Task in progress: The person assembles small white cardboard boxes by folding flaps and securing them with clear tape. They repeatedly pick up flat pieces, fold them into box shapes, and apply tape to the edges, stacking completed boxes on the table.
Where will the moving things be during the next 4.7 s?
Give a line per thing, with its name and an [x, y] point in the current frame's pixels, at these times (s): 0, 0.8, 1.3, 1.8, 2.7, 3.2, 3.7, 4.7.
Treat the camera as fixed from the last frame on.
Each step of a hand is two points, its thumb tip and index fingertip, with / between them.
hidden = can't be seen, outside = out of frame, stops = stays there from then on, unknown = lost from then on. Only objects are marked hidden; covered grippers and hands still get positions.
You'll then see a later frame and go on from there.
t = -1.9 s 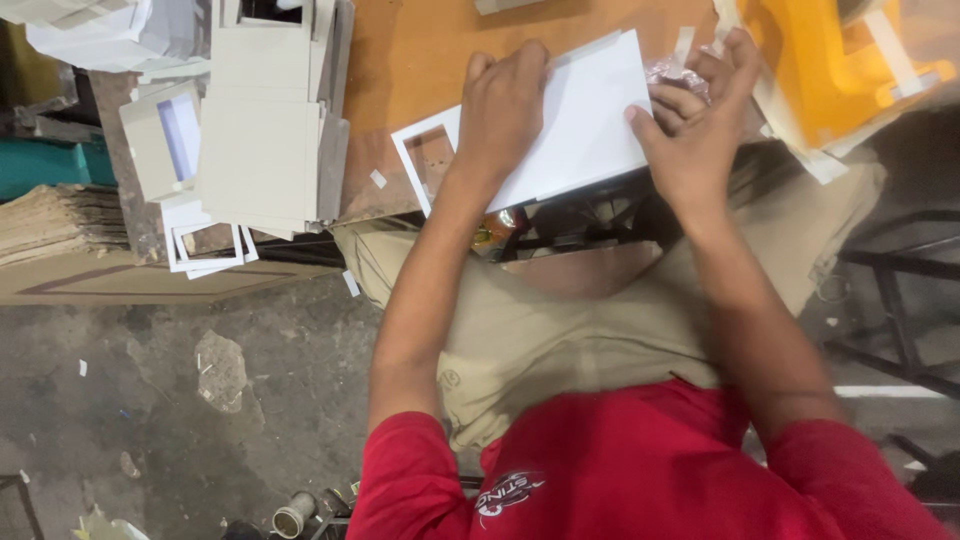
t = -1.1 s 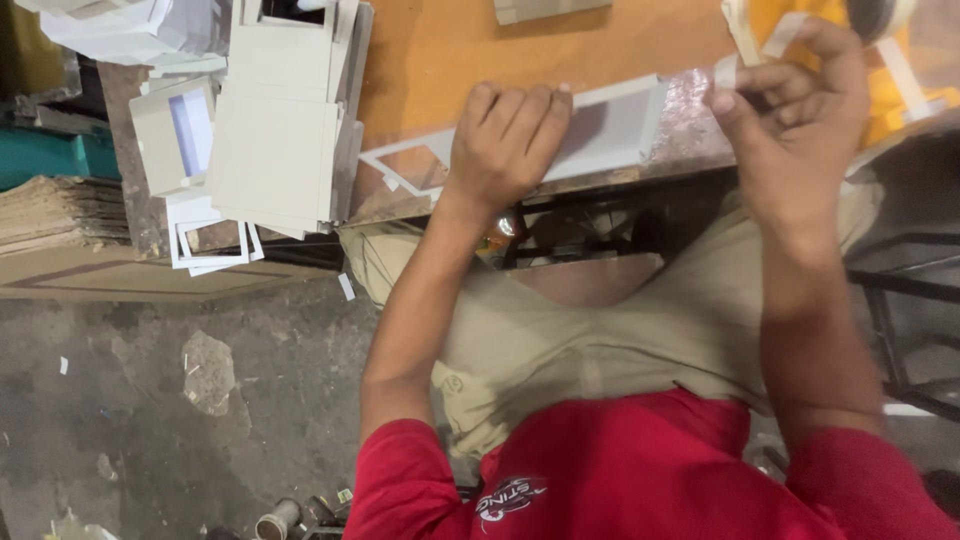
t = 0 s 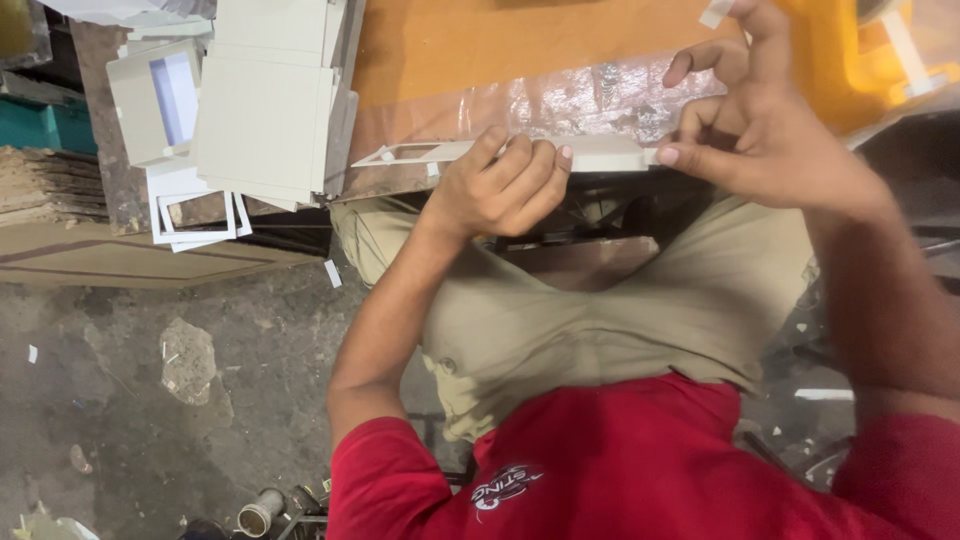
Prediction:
white cardboard box with window: [518, 153] [516, 155] [515, 155] [514, 154] [544, 136] [531, 184] [535, 188] [602, 180]
small piece of tape: [715, 12] [707, 6] [700, 6] [694, 8] [639, 5] [617, 3] [600, 1] [682, 27]
left hand: [552, 157]/[557, 153] [554, 160]/[559, 153] [554, 165]/[561, 155] [554, 165]/[561, 155] [527, 111]/[530, 100] [535, 105]/[534, 91] [558, 84]/[562, 68] [544, 90]/[529, 71]
right hand: [672, 150]/[717, 21] [678, 146]/outside [669, 142]/outside [665, 149]/outside [724, 77]/outside [586, 92]/[626, 3] [581, 90]/outside [628, 89]/[669, 25]

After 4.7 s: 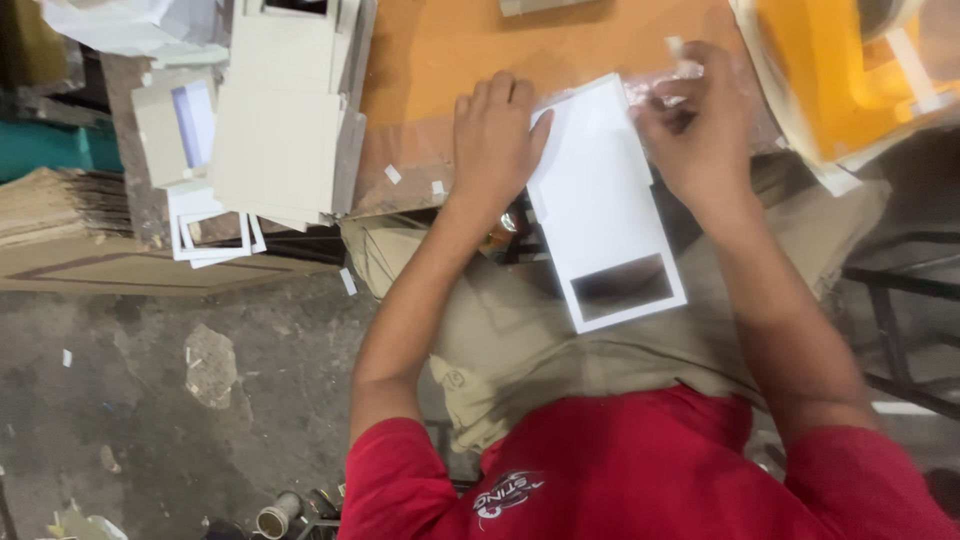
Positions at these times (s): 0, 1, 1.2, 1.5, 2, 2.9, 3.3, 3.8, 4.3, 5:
white cardboard box with window: [603, 202] [598, 190] [596, 217] [596, 220] [596, 225] [590, 212] [561, 182] [595, 191] [597, 191] [608, 189]
small piece of tape: [679, 54] [675, 197] [665, 215] [642, 220] [634, 226] hidden hidden hidden hidden hidden
left hand: [544, 115]/[529, 97] [559, 190]/[556, 192] [571, 212]/[553, 222] [567, 218]/[553, 227] [568, 227]/[554, 235] [565, 222]/[555, 219] [515, 155]/[516, 150] [533, 94]/[534, 83] [539, 89]/[550, 70] [547, 94]/[555, 69]
right hand: [627, 114]/[666, 52] [699, 203]/[714, 106] [680, 217]/[694, 121] [659, 221]/[670, 124] [651, 226]/[639, 144] [641, 196]/[676, 106] [639, 146]/[653, 102] [585, 112]/[583, 94] stops

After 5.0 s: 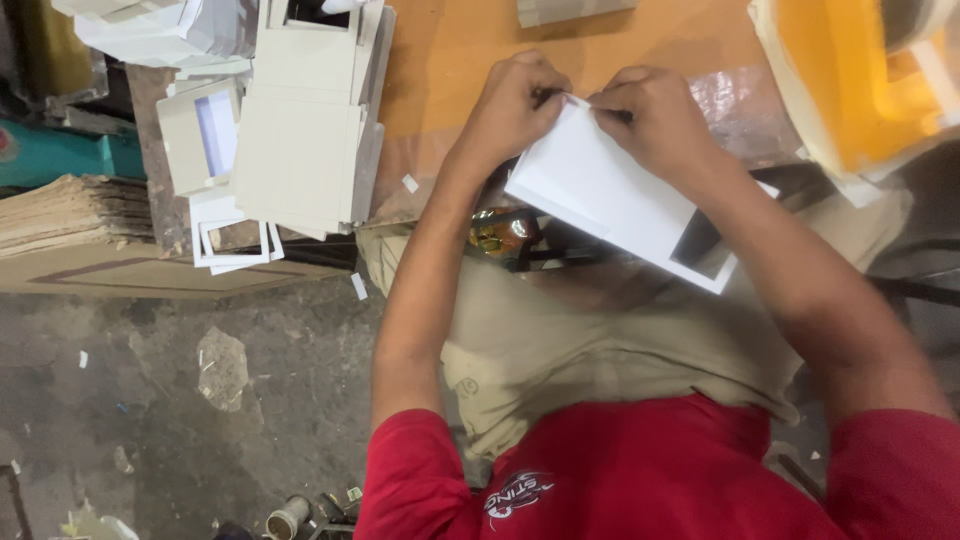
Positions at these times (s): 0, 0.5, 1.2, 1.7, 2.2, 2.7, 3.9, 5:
white cardboard box with window: [622, 192] [625, 188] [645, 183] [650, 184] [651, 182] [672, 167] [615, 182] [583, 203]
small piece of tape: hidden hidden hidden hidden hidden [897, 201] hidden [639, 216]
left hand: [560, 99]/[568, 74] [554, 107]/[563, 90] [561, 103]/[565, 93] [563, 104]/[567, 96] [561, 102]/[565, 93] [547, 151]/[549, 132] [557, 134]/[546, 116] [591, 203]/[599, 178]
right hand: [600, 117]/[593, 102] [594, 118]/[590, 104] [851, 132]/[880, 103] [915, 155]/[949, 125] unknown

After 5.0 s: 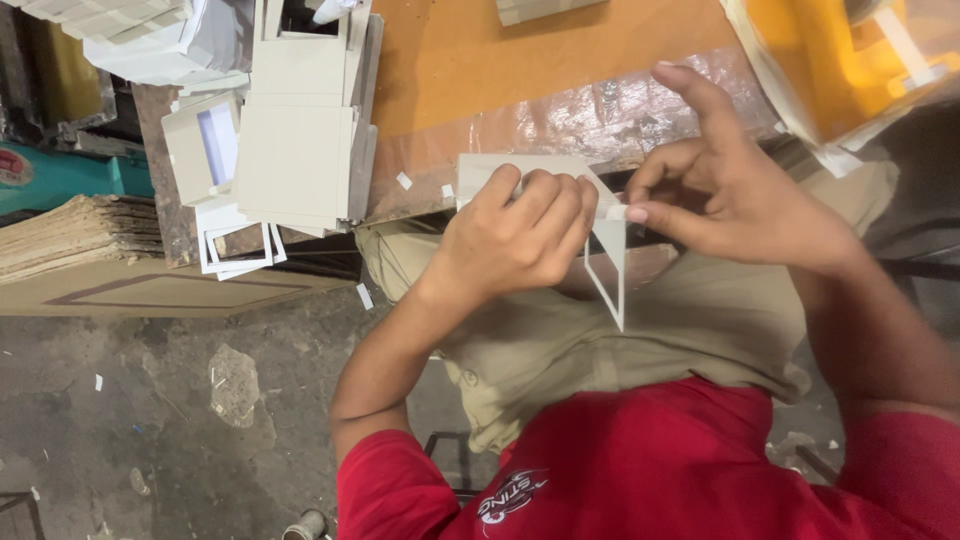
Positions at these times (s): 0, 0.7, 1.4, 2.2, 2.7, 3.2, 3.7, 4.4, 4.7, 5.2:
white cardboard box with window: [562, 202] [558, 204] [597, 192] [585, 150] [581, 143] [565, 168] [565, 180] [568, 169] [569, 166] [576, 166]
small piece of tape: hidden hidden hidden hidden hidden hidden hidden hidden [929, 85] [886, 146]
left hand: [569, 201]/[574, 177] [576, 206]/[574, 181] [543, 159]/[540, 141] [537, 129]/[535, 112] [536, 123]/[538, 114] [538, 122]/[541, 110] [533, 139]/[536, 123] [526, 123]/[524, 120] [526, 124]/[528, 115] [546, 132]/[544, 112]
right hand: [641, 218]/[661, 70] [634, 222]/[649, 78] [727, 139]/[667, 84] [608, 164]/[618, 108] [596, 159]/[600, 105] [596, 163]/[594, 103] [624, 169]/[633, 108] [926, 81]/[916, 72] [934, 117]/[927, 86] [887, 176]/[888, 172]

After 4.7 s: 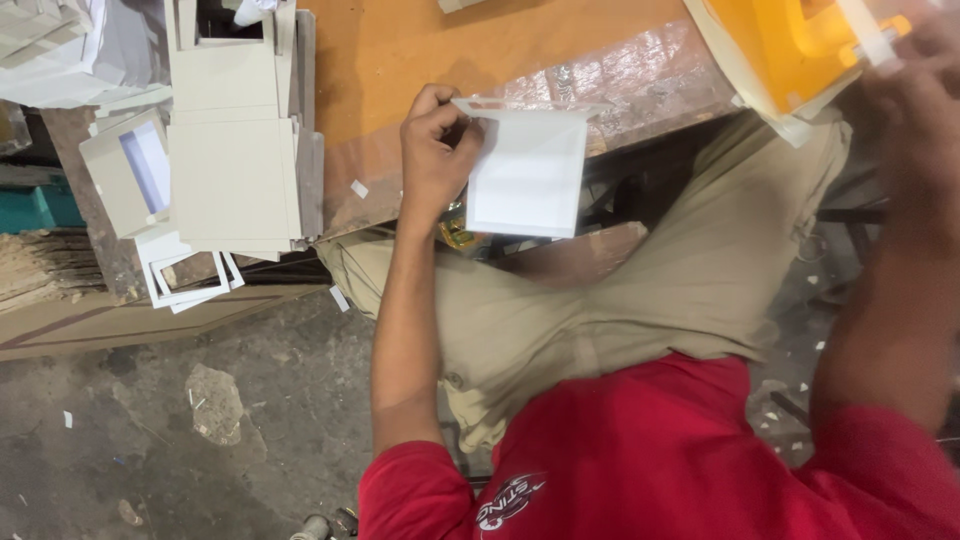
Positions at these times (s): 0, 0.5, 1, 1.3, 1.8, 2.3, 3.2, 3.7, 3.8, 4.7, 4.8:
white cardboard box with window: [528, 165] [536, 165] [542, 154] [544, 153] [521, 134] [515, 146] [518, 179] [523, 190] stops
small piece of tape: [882, 54] [841, 115] [669, 129] [632, 109] [625, 42] [608, 37] [579, 118] [586, 131] [587, 131] [584, 140] [585, 142]
left hand: [479, 124]/[480, 115] [500, 131]/[496, 111] [503, 128]/[496, 108] [502, 120]/[494, 98] [466, 112]/[454, 83] [461, 106]/[446, 88] [463, 132]/[446, 166] [465, 145]/[451, 181] [466, 147]/[452, 181] [472, 157]/[462, 192] [477, 162]/[464, 198]
right hand: [888, 87]/[880, 55] [844, 145]/[844, 141] [678, 141]/[676, 124] [636, 122]/[638, 111] [633, 56]/[617, 54] [627, 32]/[607, 42] [587, 119]/[583, 127] [595, 129]/[588, 138] [596, 128]/[589, 138] [598, 136]/[590, 141] [598, 140]/[592, 144]

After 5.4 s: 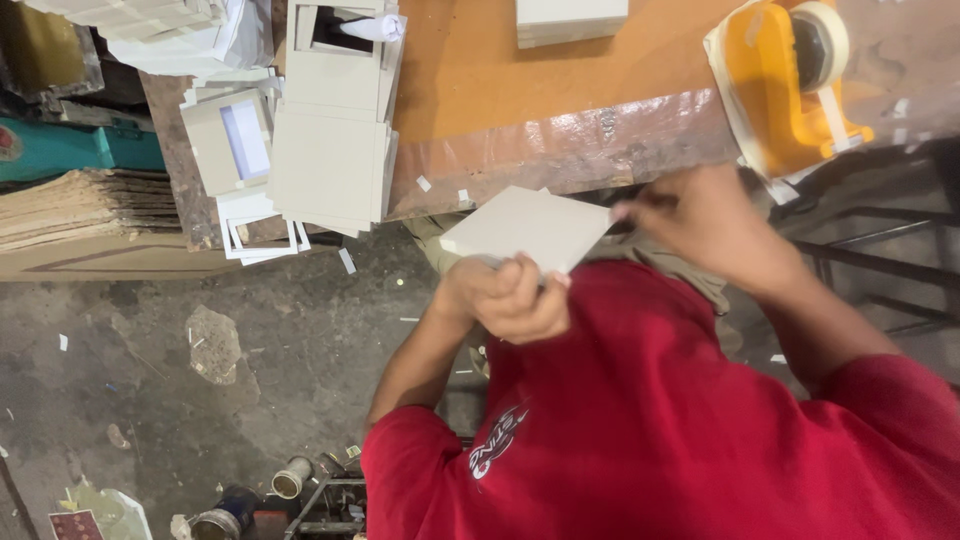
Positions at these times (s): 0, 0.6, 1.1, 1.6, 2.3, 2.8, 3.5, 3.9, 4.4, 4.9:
white cardboard box with window: [528, 233] [558, 183] [563, 184] [581, 174] [581, 171] [586, 169] [583, 162] [568, 147] [556, 141] [557, 138]
left hand: [549, 276]/[538, 287] [506, 179]/[503, 165] [521, 170]/[538, 146] [525, 190]/[531, 138] [570, 114]/[583, 107] [572, 115]/[583, 108] [576, 108]/[591, 83] [598, 201]/[584, 164] [587, 195]/[580, 179] [587, 189]/[582, 173]
right hand: [630, 210]/[640, 204] [594, 152]/[601, 96] [589, 129]/[592, 98] [600, 138]/[607, 98] [598, 130]/[620, 105] [606, 124]/[626, 108] [601, 127]/[620, 116] [620, 143]/[628, 122] [614, 181]/[617, 156] [613, 179]/[618, 164]

